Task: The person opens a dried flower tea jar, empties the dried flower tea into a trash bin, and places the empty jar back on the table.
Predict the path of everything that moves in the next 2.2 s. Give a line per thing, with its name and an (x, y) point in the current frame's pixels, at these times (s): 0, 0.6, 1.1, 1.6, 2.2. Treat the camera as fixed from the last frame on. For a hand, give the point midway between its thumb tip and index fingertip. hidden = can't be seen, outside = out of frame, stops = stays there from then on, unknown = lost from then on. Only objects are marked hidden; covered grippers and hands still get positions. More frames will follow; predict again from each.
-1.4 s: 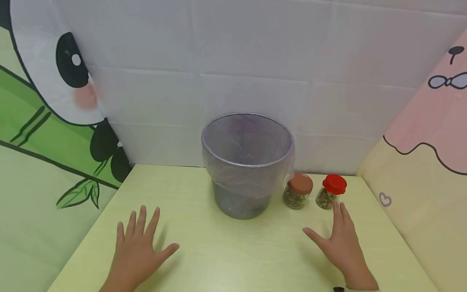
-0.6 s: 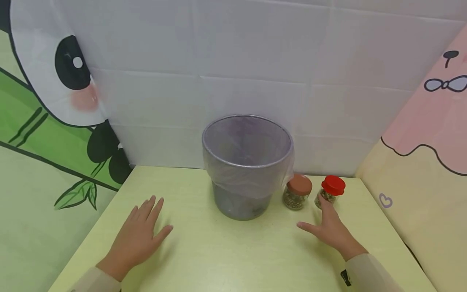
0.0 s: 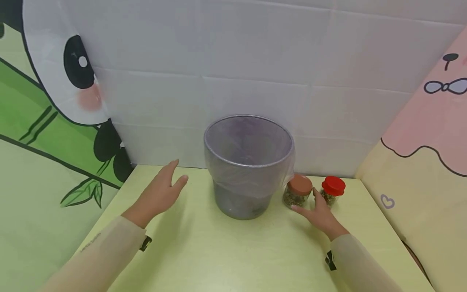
left hand: (176, 168) (191, 134) (206, 131) stops
right hand: (297, 195) (291, 192) (290, 186) stops

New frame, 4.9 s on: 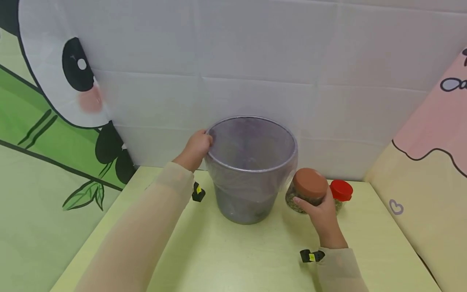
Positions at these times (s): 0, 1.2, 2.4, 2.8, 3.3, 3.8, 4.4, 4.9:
clear glass jar of dried flower tea: (305, 195) (279, 208) (248, 225) (248, 225) (247, 225) (247, 226) (243, 230) (242, 233)
round brown jar lid: (311, 183) (285, 193) (249, 212) (249, 212) (247, 213) (247, 213) (243, 215) (242, 218)
left hand: (204, 138) (203, 137) (203, 136) (205, 137) (205, 127) (202, 125) (207, 192) (207, 211)
right hand: (296, 185) (272, 197) (239, 217) (239, 218) (238, 217) (237, 218) (235, 219) (233, 224)

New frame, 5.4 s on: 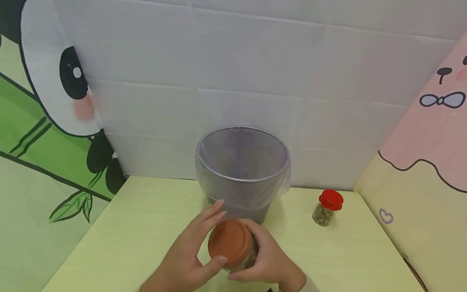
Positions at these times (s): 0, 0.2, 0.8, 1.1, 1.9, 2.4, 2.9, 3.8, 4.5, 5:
clear glass jar of dried flower tea: (238, 250) (235, 254) (237, 259) (236, 252) (238, 262) (238, 247) (230, 265) (229, 250) (227, 243) (227, 243)
round brown jar lid: (230, 243) (225, 248) (225, 258) (224, 249) (227, 261) (227, 244) (219, 264) (217, 246) (201, 228) (198, 226)
left hand: (218, 234) (223, 239) (233, 255) (233, 241) (234, 258) (232, 237) (227, 262) (224, 237) (207, 217) (205, 216)
right hand: (223, 246) (219, 253) (216, 254) (217, 248) (222, 258) (220, 244) (212, 262) (209, 249) (212, 242) (214, 242)

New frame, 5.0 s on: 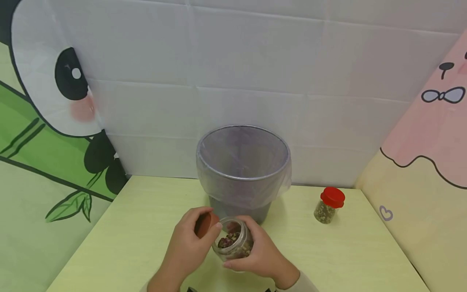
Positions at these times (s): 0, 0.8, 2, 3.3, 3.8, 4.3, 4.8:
round brown jar lid: (205, 225) (188, 212) (185, 208) (184, 205) stops
left hand: (211, 214) (193, 202) (188, 202) (184, 201) (184, 204) stops

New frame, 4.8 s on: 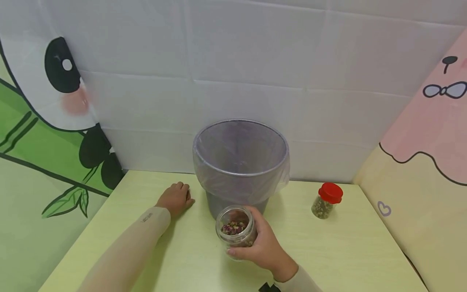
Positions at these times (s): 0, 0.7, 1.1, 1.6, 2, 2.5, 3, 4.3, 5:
clear glass jar of dried flower tea: (236, 228) (237, 228) (237, 228) (237, 229) (237, 229) (243, 238) hidden (244, 245) (269, 227)
round brown jar lid: (185, 196) (185, 196) (184, 210) stops
left hand: (184, 198) (185, 193) (178, 179) (176, 150) (181, 136) (192, 132) (195, 137) (193, 146) (192, 143)

